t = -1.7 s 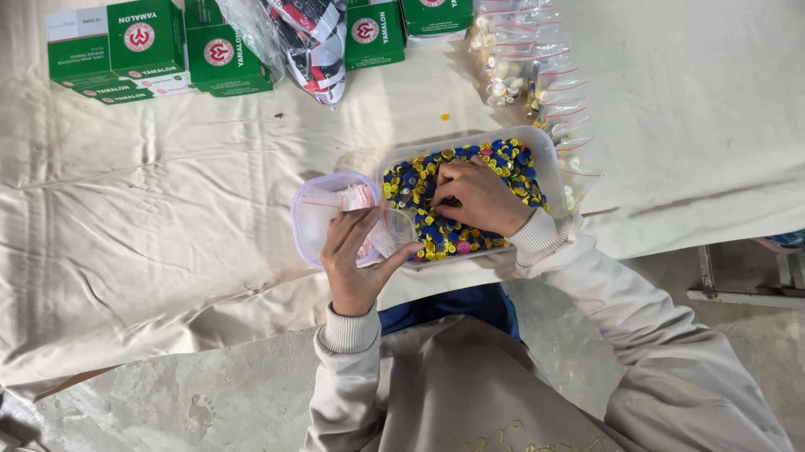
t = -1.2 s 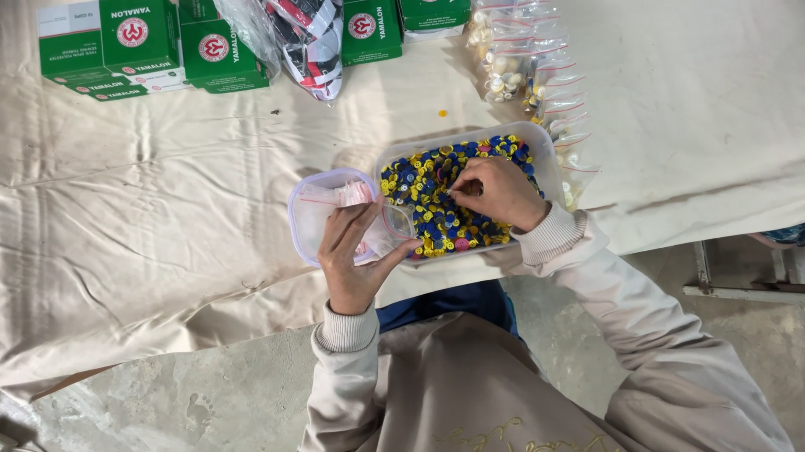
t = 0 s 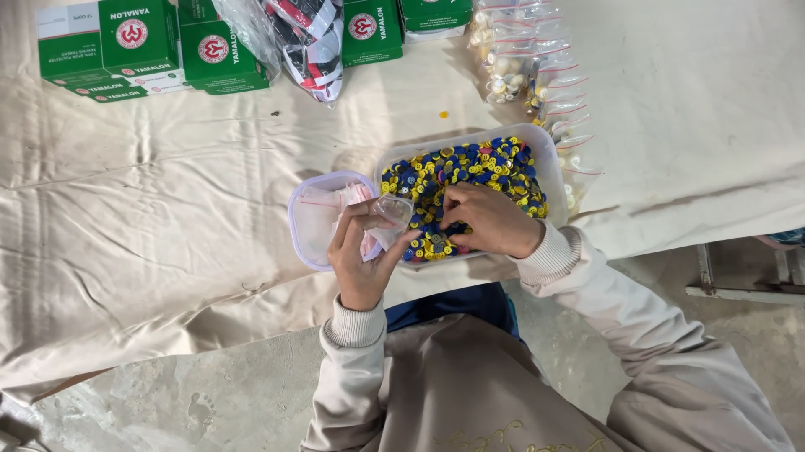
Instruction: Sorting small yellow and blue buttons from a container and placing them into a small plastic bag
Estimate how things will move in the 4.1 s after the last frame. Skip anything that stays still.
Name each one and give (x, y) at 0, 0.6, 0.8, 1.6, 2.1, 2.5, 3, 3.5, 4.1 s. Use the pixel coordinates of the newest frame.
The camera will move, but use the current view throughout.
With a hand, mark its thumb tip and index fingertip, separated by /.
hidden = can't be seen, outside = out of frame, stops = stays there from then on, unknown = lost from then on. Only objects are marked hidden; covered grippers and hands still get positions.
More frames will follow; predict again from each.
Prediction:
small clear zip bag: (389, 217) (387, 216) (390, 217) (389, 219) (398, 219) (358, 221) (362, 218) (369, 219) (359, 216)
left hand: (417, 227)/(386, 229) (405, 224)/(371, 193) (409, 225)/(380, 197) (406, 230)/(376, 195) (418, 228)/(388, 191) (386, 226)/(343, 191) (386, 228)/(345, 190) (392, 229)/(355, 190) (384, 227)/(344, 191)
right hand: (452, 236)/(450, 231) (437, 241)/(442, 243) (433, 246)/(433, 242) (432, 232)/(433, 230) (421, 203)/(413, 179) (407, 189)/(407, 187) (413, 191)/(417, 184) (424, 166)/(424, 166) (400, 204)/(407, 201)

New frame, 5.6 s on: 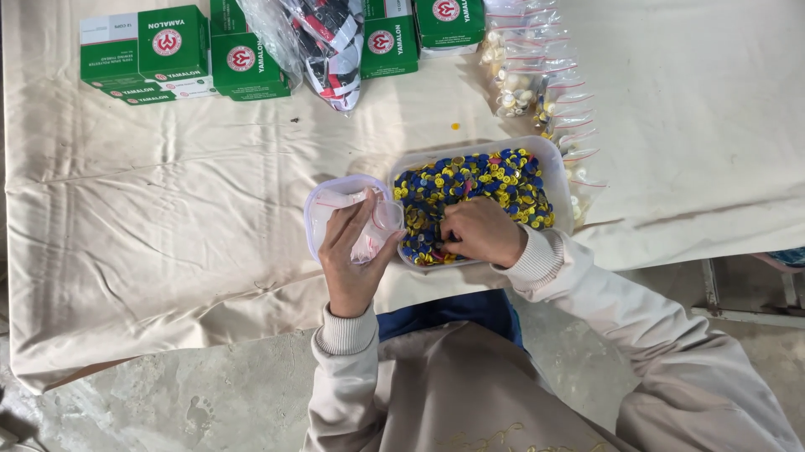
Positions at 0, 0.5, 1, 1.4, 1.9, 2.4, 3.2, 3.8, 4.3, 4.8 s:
small clear zip bag: (382, 218) (393, 219) (406, 221) (378, 217) (383, 217) (411, 214) (373, 218) (409, 217) (403, 217) (398, 217)
left hand: (402, 230)/(372, 192) (413, 230)/(381, 191) (425, 231)/(399, 192) (398, 230)/(365, 191) (403, 229)/(372, 190) (429, 227)/(401, 186) (391, 229)/(360, 192) (426, 230)/(398, 188) (421, 231)/(392, 190) (417, 229)/(386, 187)
right hand: (445, 244)/(446, 241) (437, 247)/(441, 243) (425, 210)/(417, 192) (426, 241)/(421, 239) (442, 211)/(447, 206) (428, 208)/(424, 190) (489, 206)/(488, 200) (469, 213)/(466, 201) (467, 243)/(460, 245) (466, 253)/(467, 248)

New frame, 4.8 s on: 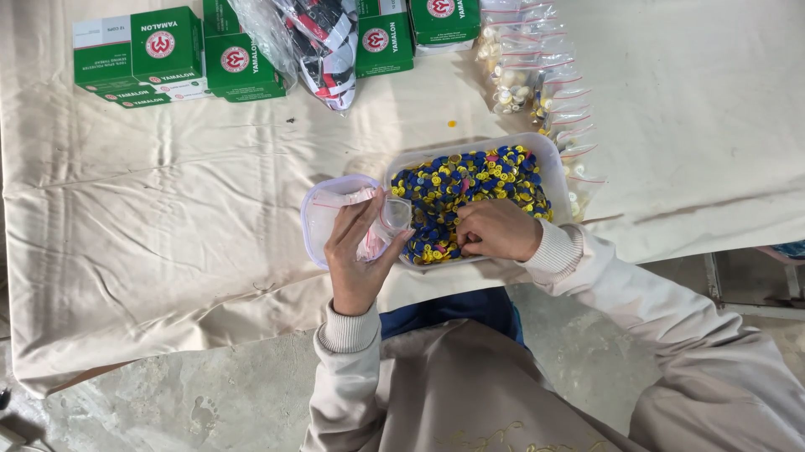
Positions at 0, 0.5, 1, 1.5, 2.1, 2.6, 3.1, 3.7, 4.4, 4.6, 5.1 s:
small clear zip bag: (392, 217) (396, 216) (404, 219) (418, 225) (408, 220) (408, 219) (437, 219) (412, 218) (416, 218) (420, 218) (409, 215)
left hand: (412, 229)/(380, 187) (415, 228)/(385, 189) (424, 231)/(396, 190) (434, 237)/(411, 196) (424, 233)/(398, 191) (424, 231)/(398, 190) (453, 232)/(434, 192) (430, 231)/(403, 187) (432, 232)/(407, 190) (435, 231)/(411, 189) (425, 228)/(399, 186)
right hand: (463, 251)/(465, 246) (465, 246)/(467, 242) (460, 241)/(462, 239) (461, 218)/(462, 214) (484, 235)/(487, 234) (475, 237)/(477, 235) (457, 221)/(446, 192) (471, 224)/(473, 223) (483, 217)/(482, 211) (479, 198)/(485, 193) (444, 201)/(441, 199)

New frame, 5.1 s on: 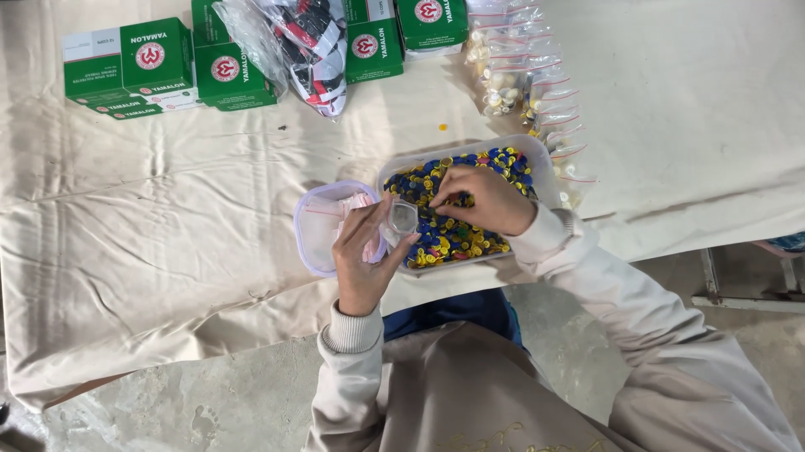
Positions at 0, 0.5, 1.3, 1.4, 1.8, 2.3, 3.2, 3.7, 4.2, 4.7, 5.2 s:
small clear zip bag: (399, 221) (393, 219) (372, 224) (368, 223) (387, 226) (327, 230) (323, 235) (340, 232) (354, 235) stops
left hand: (416, 233)/(388, 192) (410, 231)/(381, 191) (391, 235)/(357, 194) (389, 235)/(354, 196) (408, 239)/(377, 197) (351, 238)/(309, 206) (346, 243)/(303, 212) (359, 242)/(319, 208) (373, 242)/(335, 208) stops
right hand: (435, 205)/(432, 203) (435, 226)/(435, 219) (443, 219)/(445, 222) (440, 221)/(440, 223) (444, 234)/(442, 217) (367, 210)/(373, 211) (366, 189)/(382, 192) (448, 224)/(449, 226) (461, 212)/(460, 214) (441, 224)/(434, 225) (440, 219)/(441, 220)

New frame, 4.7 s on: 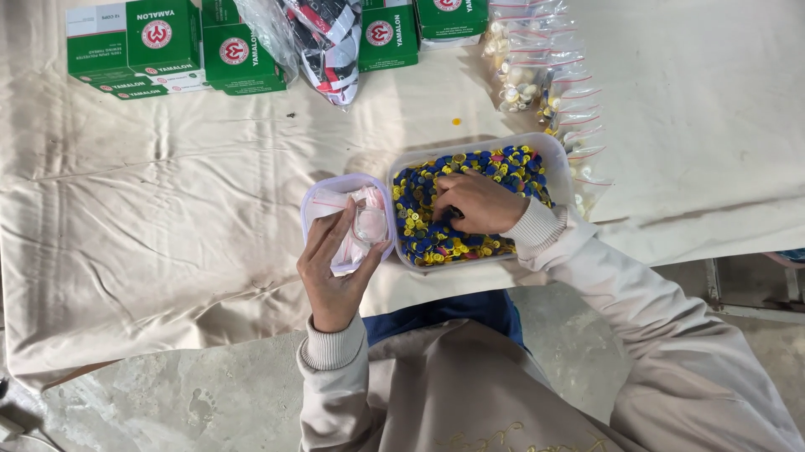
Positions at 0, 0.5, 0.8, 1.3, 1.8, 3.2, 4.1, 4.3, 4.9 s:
small clear zip bag: (367, 227) (368, 225) (367, 225) (376, 225) (375, 226) (416, 217) (425, 214) (431, 212) (404, 212)
left hand: (386, 239)/(350, 201) (386, 236)/(351, 197) (387, 236)/(351, 197) (397, 238)/(363, 198) (394, 237)/(360, 197) (434, 229)/(407, 184) (441, 227)/(417, 181) (444, 225)/(423, 183) (421, 225)/(393, 180)
right hand: (451, 221)/(443, 221) (450, 216)/(451, 216) (422, 220)/(430, 223) (444, 212)/(439, 215) (432, 219)/(434, 218) (446, 196)/(443, 190) (470, 188)/(469, 178) (442, 211)/(437, 204) (438, 208)/(436, 204)

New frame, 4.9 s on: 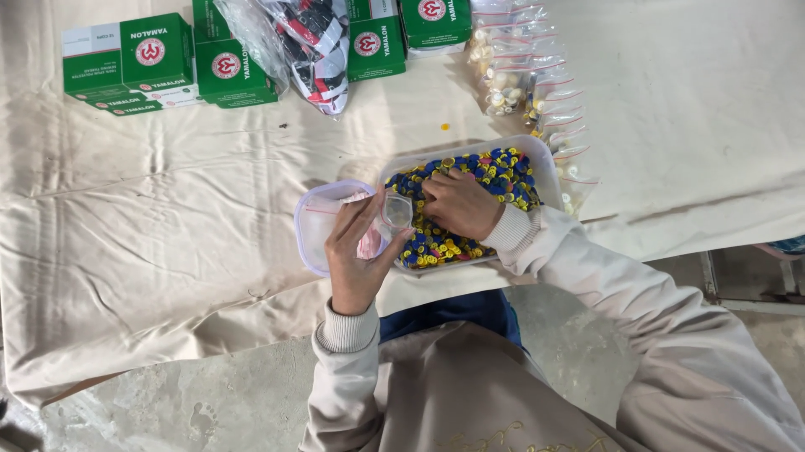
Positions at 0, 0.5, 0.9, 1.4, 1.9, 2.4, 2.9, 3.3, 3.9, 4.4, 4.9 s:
small clear zip bag: (394, 216) (394, 216) (403, 213) (365, 216) (364, 218) (371, 217) (384, 217) (417, 214) (401, 214) stops
left hand: (411, 227)/(381, 185) (414, 228)/(384, 187) (421, 228)/(393, 183) (385, 227)/(349, 186) (385, 231)/(349, 190) (392, 229)/(356, 188) (403, 230)/(371, 188) (433, 229)/(406, 183) (419, 226)/(392, 183) stops
right hand: (429, 212)/(427, 208) (440, 201)/(440, 193) (426, 175)/(425, 169) (442, 226)/(439, 220) (488, 200)/(489, 188) (456, 189)/(458, 187) (454, 185)/(456, 179) (445, 191)/(440, 173) (449, 201)/(453, 199) (455, 198)/(451, 191) (455, 194)/(457, 188)

